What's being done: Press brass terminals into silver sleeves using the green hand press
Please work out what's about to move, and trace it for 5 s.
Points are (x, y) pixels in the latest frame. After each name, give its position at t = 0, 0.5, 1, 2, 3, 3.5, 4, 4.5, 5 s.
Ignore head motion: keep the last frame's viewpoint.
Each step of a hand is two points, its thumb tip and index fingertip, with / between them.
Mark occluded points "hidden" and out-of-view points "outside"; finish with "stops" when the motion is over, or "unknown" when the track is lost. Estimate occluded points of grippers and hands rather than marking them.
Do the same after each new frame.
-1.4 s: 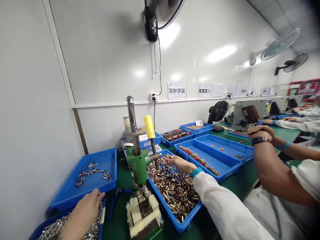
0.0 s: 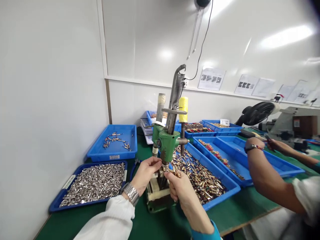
yellow-handled press lever: (183, 110) (183, 110) (183, 110) (183, 110) (191, 111) (195, 111) (193, 109) (195, 110) (184, 109)
bunch of brass terminals: (177, 173) (177, 173) (177, 185) (212, 129) (212, 98) (212, 85) (205, 84) (212, 84) (200, 113)
left hand: (164, 162)/(162, 164) (166, 166)/(164, 165) (167, 166)/(165, 164) (165, 168)/(167, 168) (166, 169)/(169, 167) (165, 170)/(167, 169) (164, 170)/(166, 171) stops
right hand: (164, 172)/(172, 176) (165, 172)/(171, 176) (170, 179)/(169, 188) (205, 121)/(201, 136) unknown

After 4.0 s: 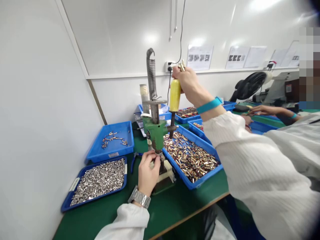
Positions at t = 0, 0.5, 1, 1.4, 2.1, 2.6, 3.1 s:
yellow-handled press lever: (175, 95) (176, 95) (168, 97) stops
bunch of brass terminals: (182, 66) (188, 66) (186, 98) (189, 141) (185, 140) (190, 149) (167, 162)
small silver sleeve: (158, 155) (158, 155) (158, 155) (138, 136) hidden hidden hidden
small silver sleeve: hidden hidden hidden hidden hidden (134, 150) (154, 152)
left hand: (158, 158)/(160, 159) (158, 157)/(159, 157) (159, 157)/(158, 159) (138, 137)/(138, 137) (112, 169)/(114, 170) (133, 150)/(134, 150) (154, 151)/(154, 151)
right hand: (172, 66)/(172, 76) (180, 63)/(178, 73) (178, 105)/(179, 111) (185, 140)/(188, 146) (182, 141)/(179, 143) (178, 147)/(179, 156) (159, 156)/(157, 168)

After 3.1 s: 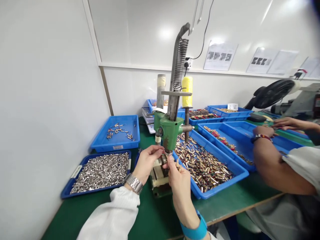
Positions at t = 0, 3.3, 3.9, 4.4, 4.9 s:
bunch of brass terminals: (178, 165) (208, 71) (193, 143) (191, 143) (193, 146)
small silver sleeve: (164, 151) (169, 156) stops
left hand: (164, 150)/(163, 150) (170, 158)/(168, 159) stops
right hand: (169, 157)/(165, 168) (202, 75)/(198, 85) (188, 141)/(192, 146) (188, 141)/(191, 147) (189, 142)/(190, 147)

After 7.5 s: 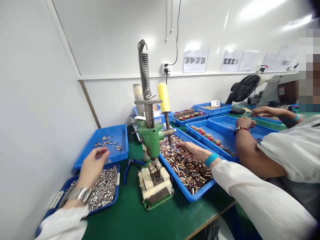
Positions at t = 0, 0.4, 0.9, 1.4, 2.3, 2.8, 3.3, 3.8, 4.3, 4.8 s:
yellow-handled press lever: (164, 97) (164, 97) (164, 97) (164, 97) (164, 97) (164, 97) (172, 99) (166, 97) (164, 98) (164, 98)
bunch of brass terminals: (179, 147) (180, 148) (161, 169) (162, 173) hidden hidden hidden hidden hidden hidden
small silver sleeve: hidden hidden (127, 160) (150, 158) (154, 164) (155, 163) (156, 165) (154, 164) hidden hidden
left hand: (113, 151)/(111, 149) (106, 177)/(107, 179) (125, 160)/(125, 165) (150, 157)/(150, 158) (156, 162)/(155, 164) (154, 165)/(155, 164) (154, 165)/(155, 166) (154, 165)/(155, 166) (105, 172)/(106, 168) (101, 177)/(102, 179)
right hand: (177, 144)/(176, 149) (176, 146)/(175, 151) (159, 168)/(156, 178) (156, 163)/(151, 179) (157, 168)/(154, 186) (175, 101)/(179, 125) (174, 60)/(165, 78) (179, 67)/(175, 85) (174, 143)/(176, 147) (175, 139)/(177, 144)

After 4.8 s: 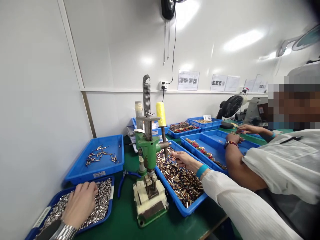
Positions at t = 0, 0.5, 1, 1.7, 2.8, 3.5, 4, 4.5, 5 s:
small silver sleeve: hidden (131, 166) (142, 171) (147, 175) (151, 174) (150, 176) hidden hidden hidden
brass terminal: (171, 153) (175, 153) (154, 176) (151, 176) (153, 177) (151, 179) hidden hidden hidden
brass terminal: hidden hidden hidden hidden hidden hidden hidden (180, 161) (149, 178)
left hand: (95, 190)/(96, 192) (128, 166)/(131, 168) (140, 171)/(141, 174) (149, 172)/(150, 175) (151, 176)/(151, 176) (150, 175)/(150, 175) (101, 188)/(103, 183) (90, 193)/(95, 191) (136, 173)/(137, 173)
right hand: (171, 152)/(172, 156) (174, 154)/(176, 157) (155, 179)/(157, 179) (150, 179)/(150, 176) (158, 95)/(157, 104) (171, 96)/(166, 106) (168, 161)/(171, 164) (179, 159)/(183, 163) (151, 180)/(149, 179)

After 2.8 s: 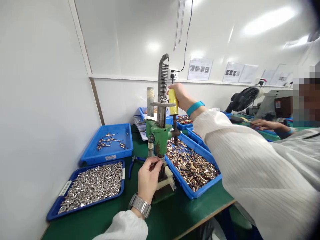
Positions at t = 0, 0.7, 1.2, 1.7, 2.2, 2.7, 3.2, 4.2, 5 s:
yellow-handled press lever: (173, 102) (176, 101) (174, 103) (174, 103) (174, 103) (174, 103) (174, 103) (174, 103) (180, 102)
small silver sleeve: hidden hidden hidden hidden (149, 159) (158, 159) (160, 159) (162, 162) (164, 162)
brass terminal: hidden hidden hidden (188, 150) (160, 163) (160, 162) (162, 161) (164, 164) (164, 164)
left hand: (162, 162)/(162, 162) (161, 160)/(161, 161) (114, 169)/(115, 165) (104, 173)/(108, 172) (147, 158)/(147, 158) (161, 157)/(162, 159) (162, 158)/(162, 158) (163, 162)/(162, 161) (164, 163)/(162, 163)
right hand: (171, 82)/(170, 91) (186, 82)/(180, 94) (177, 150)/(180, 153) (188, 148)/(191, 152) (163, 165)/(160, 164) (163, 162)/(160, 163) (164, 172)/(161, 161) (178, 80)/(177, 87) (186, 77)/(177, 91)

